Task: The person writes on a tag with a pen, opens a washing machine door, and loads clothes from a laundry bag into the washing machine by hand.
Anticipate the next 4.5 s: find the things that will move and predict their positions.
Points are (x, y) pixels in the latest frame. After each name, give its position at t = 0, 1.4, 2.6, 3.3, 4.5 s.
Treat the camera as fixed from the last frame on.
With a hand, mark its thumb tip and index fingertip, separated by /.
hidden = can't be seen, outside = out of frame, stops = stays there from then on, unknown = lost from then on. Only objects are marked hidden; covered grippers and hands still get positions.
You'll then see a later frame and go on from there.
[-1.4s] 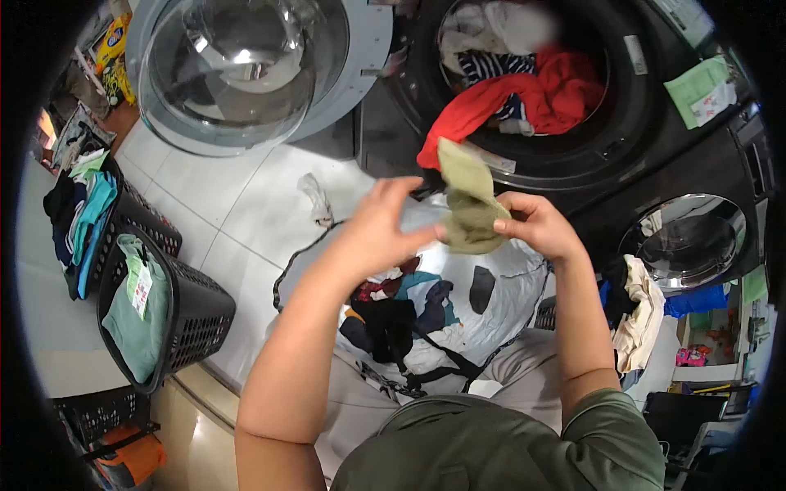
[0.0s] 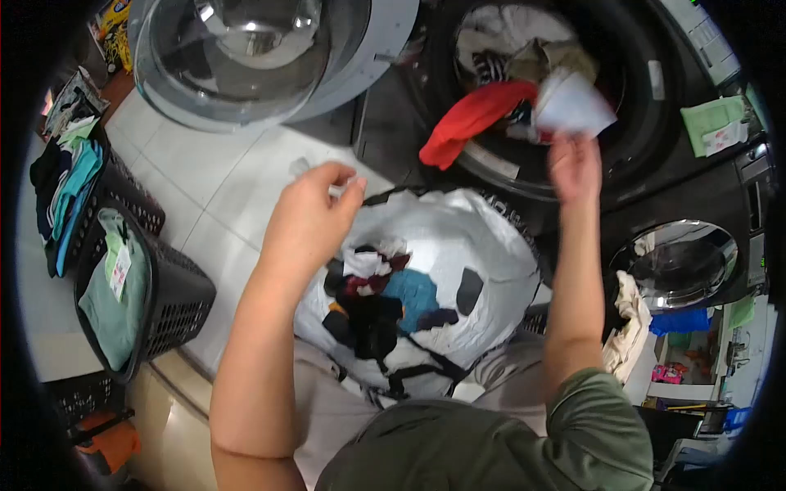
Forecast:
olive green garment: (549, 61) (492, 159) (536, 121) stops
small pale blue cloth: (571, 104) (557, 147) stops
black garment: (372, 324) (380, 175) (475, 123) hidden hidden
teal garment: (411, 296) (411, 296) (411, 296) (411, 306) (462, 270)
left hand: (361, 182)/(348, 179) (374, 180)/(358, 173) (391, 156)/(380, 146) (361, 166)/(355, 157) (398, 195)/(383, 189)
right hand: (567, 146)/(550, 140) (502, 174)/(522, 156) (504, 111)/(499, 103) (424, 315)/(427, 302) (475, 197)/(466, 183)

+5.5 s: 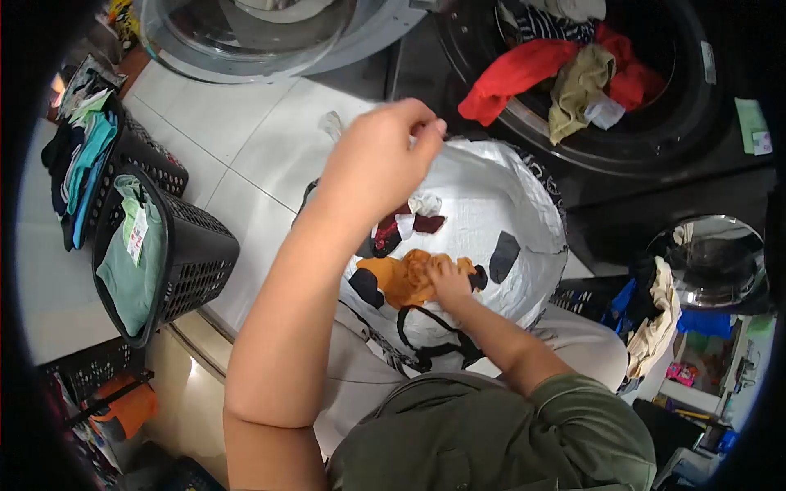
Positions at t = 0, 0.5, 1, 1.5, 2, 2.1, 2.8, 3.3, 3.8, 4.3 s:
olive green garment: (578, 88) (578, 88) (578, 88) (578, 88) (578, 88) (578, 88) (578, 88) (589, 69) (574, 94) (574, 94)
teal garment: (525, 23) outside stops
orange garment: (409, 277) (533, 169) (486, 197) hidden hidden hidden outside stops
white shirt with black print: (436, 325) (436, 325) (443, 309) (448, 299) (481, 249) (489, 217) (466, 168) (587, 33) stops
left hand: (439, 128)/(426, 129) (482, 264)/(466, 185) (433, 147)/(399, 145) (422, 132)/(400, 132) (465, 168)/(439, 129) (472, 218)/(461, 155) (394, 115)/(385, 133) (369, 115)/(365, 127) (332, 109)/(333, 121) (293, 86)/(309, 97)
right hand: (428, 297)/(428, 263) (607, 155)/(593, 113) (526, 136)/(512, 127) (451, 280)/(453, 276) (500, 221)/(494, 221) (540, 198)/(526, 193) (533, 102)/(521, 102) (562, 74)/(582, 69) (522, 73)/(528, 72) (418, 253)/(423, 244)

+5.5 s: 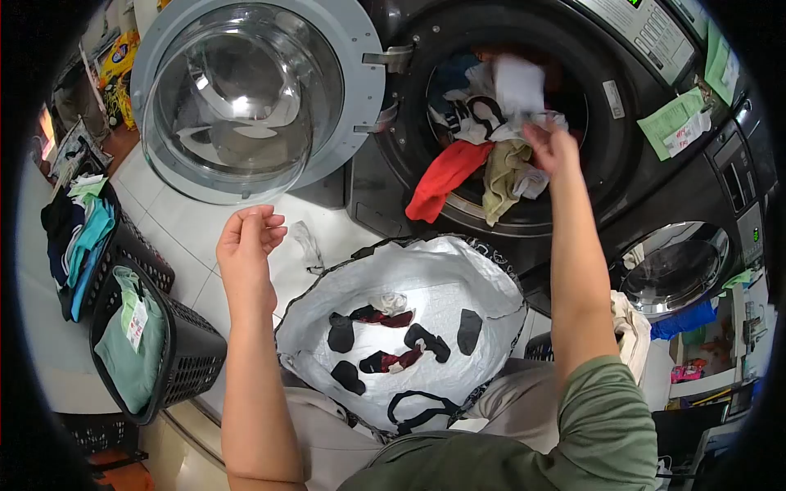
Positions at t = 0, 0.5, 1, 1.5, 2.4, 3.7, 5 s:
olive green garment: (504, 176) (504, 176) (504, 176) (504, 176) (504, 176) (505, 153) (483, 169)
white shirt with black print: (491, 117) (491, 117) (491, 117) (491, 117) (491, 117) (491, 117) (521, 125)
red garment: (447, 174) (447, 174) (447, 174) (447, 174) (447, 174) (445, 178) (462, 157)
dark gray ankle sock: (469, 331) (469, 331) (431, 332) hidden hidden hidden hidden
dark navy sock: (427, 341) (427, 341) (410, 331) hidden hidden hidden hidden
gray ankle sock: (340, 333) (340, 333) (340, 333) (340, 333) (350, 363) hidden hidden
maroon, black and white sock: (388, 361) (388, 361) (388, 361) (379, 304) hidden hidden hidden
maroon, black and white sock: (383, 317) (383, 317) (383, 317) (365, 302) hidden hidden hidden
left hand: (254, 210)/(268, 210) (257, 214)/(271, 214) (287, 218)/(298, 221) (278, 224)/(289, 226) (242, 236)/(254, 237) (330, 239)/(332, 242) (393, 252)/(391, 247)
right hand: (533, 123)/(529, 124) (443, 309)/(448, 296) (390, 360)/(402, 326) (388, 315)/(378, 294) (359, 388)/(352, 373) (468, 161)/(483, 142) (526, 148)/(530, 149)

